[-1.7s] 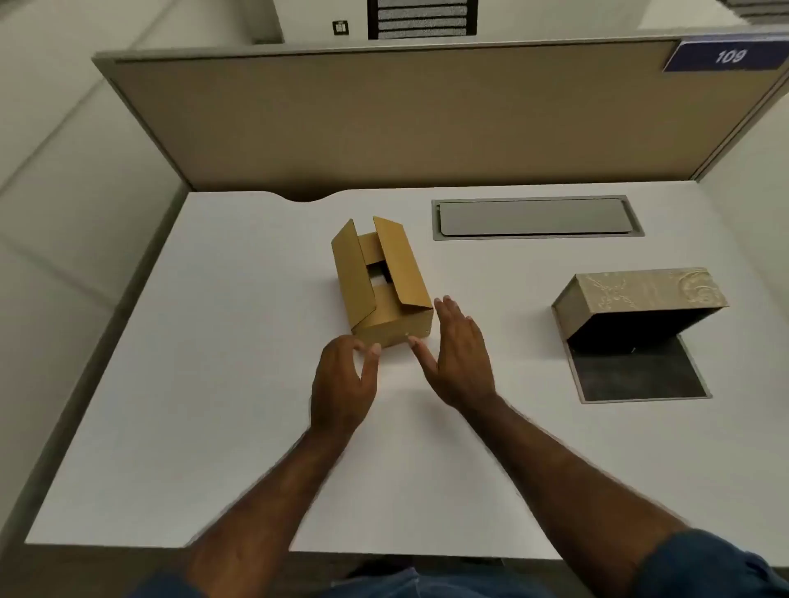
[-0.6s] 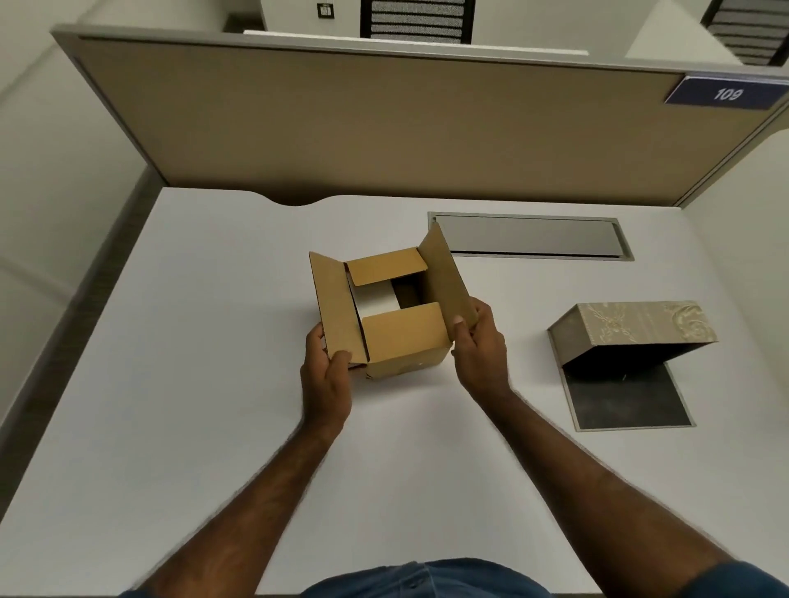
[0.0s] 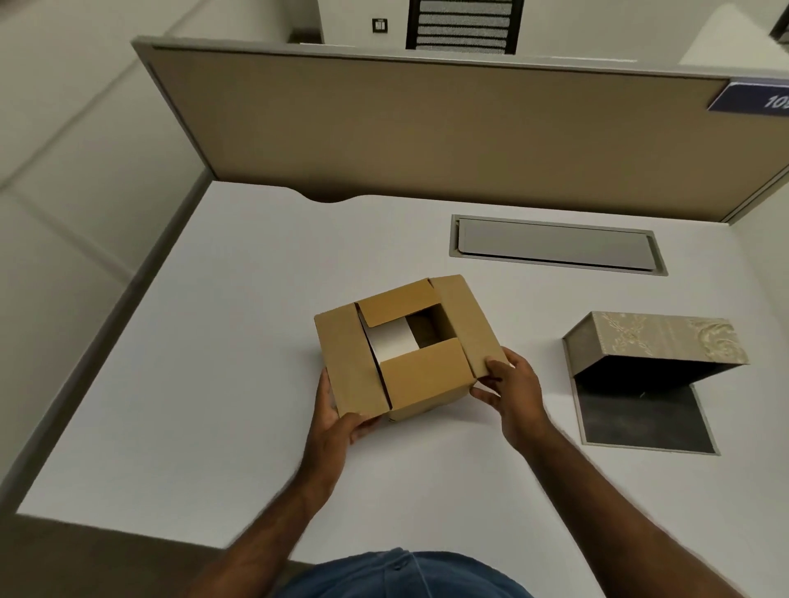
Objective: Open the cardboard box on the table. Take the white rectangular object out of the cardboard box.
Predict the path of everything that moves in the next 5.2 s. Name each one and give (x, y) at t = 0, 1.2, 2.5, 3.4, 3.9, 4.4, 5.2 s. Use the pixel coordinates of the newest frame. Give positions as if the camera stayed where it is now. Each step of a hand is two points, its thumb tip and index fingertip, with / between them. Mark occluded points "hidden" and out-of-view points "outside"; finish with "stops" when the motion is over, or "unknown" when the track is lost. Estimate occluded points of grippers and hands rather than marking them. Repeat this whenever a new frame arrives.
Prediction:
white rectangular tissue stack: (393, 342) (393, 342) (400, 354) (401, 356) (400, 354) (397, 359) (396, 359)
left hand: (365, 415)/(333, 365) (365, 280)/(356, 273) (361, 337)/(363, 315) (360, 338)/(369, 324) (359, 338)/(371, 326) (359, 342)/(370, 328) (360, 345)/(370, 329)
right hand: (491, 363)/(493, 350) (426, 386)/(432, 388) (389, 346)/(426, 334) (390, 347)/(411, 352) (387, 347)/(399, 348) (386, 350)/(406, 350) (382, 353)/(396, 354)

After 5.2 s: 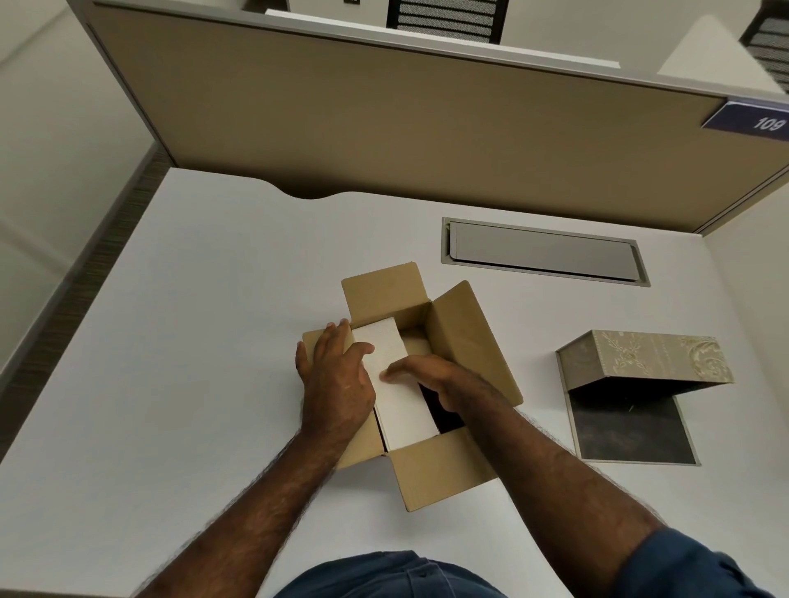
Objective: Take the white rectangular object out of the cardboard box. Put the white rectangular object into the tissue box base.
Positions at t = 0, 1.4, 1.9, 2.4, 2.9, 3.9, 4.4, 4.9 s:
white rectangular tissue stack: (394, 383) (398, 382) (407, 370) (439, 365) (461, 417) (597, 453) (678, 438) (672, 456)
left hand: (356, 369)/(367, 352) (354, 361)/(352, 346) (350, 358)/(345, 341) (393, 336)/(394, 330) (448, 343)/(444, 334) (627, 409)/(576, 381) (665, 475)/(631, 443) (647, 477)/(621, 451)
right hand: (379, 376)/(391, 374) (387, 353)/(396, 359) (398, 338)/(400, 346) (443, 318)/(425, 327) (470, 362)/(453, 366) (631, 438)/(600, 421) (690, 425)/(674, 420) (692, 456)/(666, 441)

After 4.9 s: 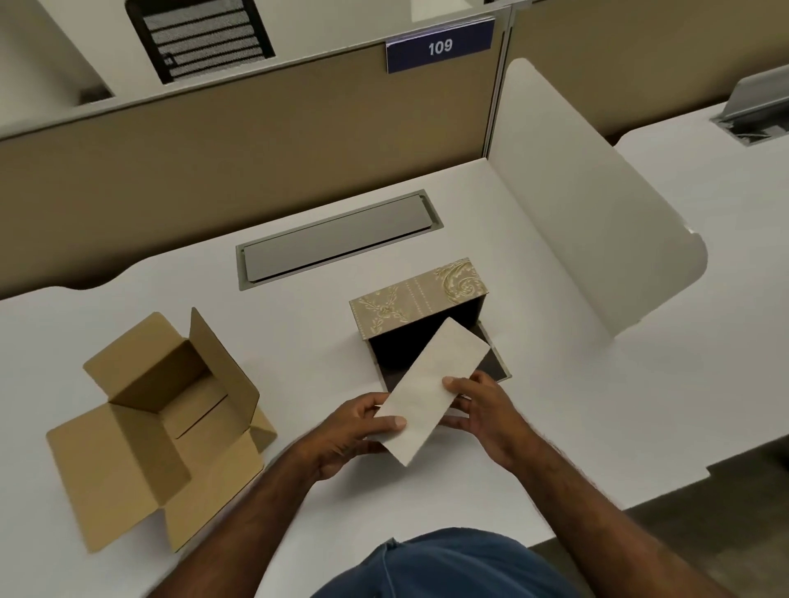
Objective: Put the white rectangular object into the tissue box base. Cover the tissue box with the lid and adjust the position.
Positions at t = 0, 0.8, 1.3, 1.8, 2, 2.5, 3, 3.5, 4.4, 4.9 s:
white rectangular tissue stack: (429, 390) (450, 362) (447, 358) (450, 357) (450, 357) (450, 356) (456, 373) stops
patterned beige tissue box lid: (419, 311) (419, 311) (419, 311) (419, 311) (419, 311) (419, 311) (419, 311) (418, 308) (431, 331) (435, 342)
left hand: (405, 422)/(402, 402) (399, 377)/(388, 369) (395, 365)/(390, 361) (388, 357)/(380, 369) (385, 361)/(383, 370) (394, 379)/(395, 378) (342, 329)/(350, 334) (357, 336)/(370, 339) (378, 376)/(376, 374) (384, 395)/(378, 392)
right hand: (445, 382)/(449, 372) (476, 335)/(475, 339) (478, 335)/(482, 342) (488, 326)/(489, 337) (492, 323)/(489, 337) (491, 324)/(489, 338) (510, 282)/(501, 292) (487, 280)/(479, 280) (502, 325)/(502, 317) (502, 350)/(506, 341)

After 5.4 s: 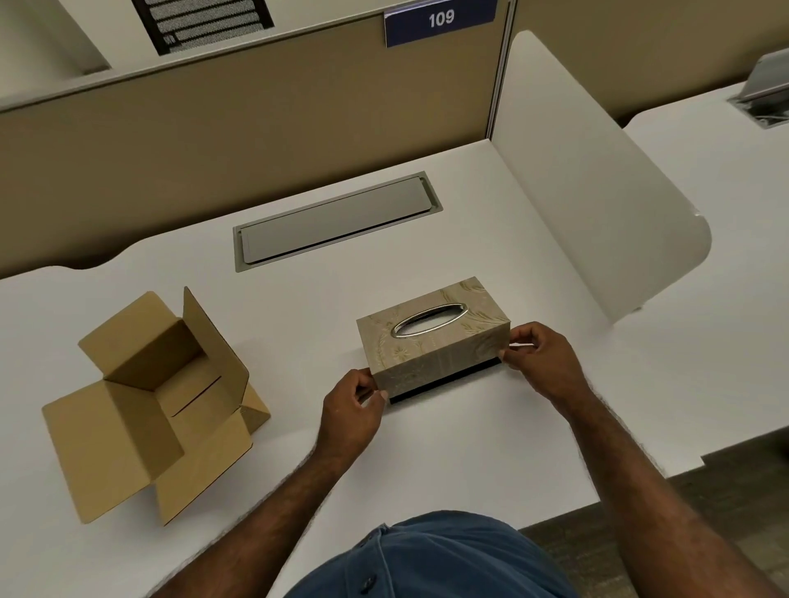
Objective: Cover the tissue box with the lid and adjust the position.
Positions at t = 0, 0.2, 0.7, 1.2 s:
right hand: (499, 355)/(506, 344) (501, 363)/(508, 353) (480, 364)/(493, 342) (481, 346)/(494, 357)

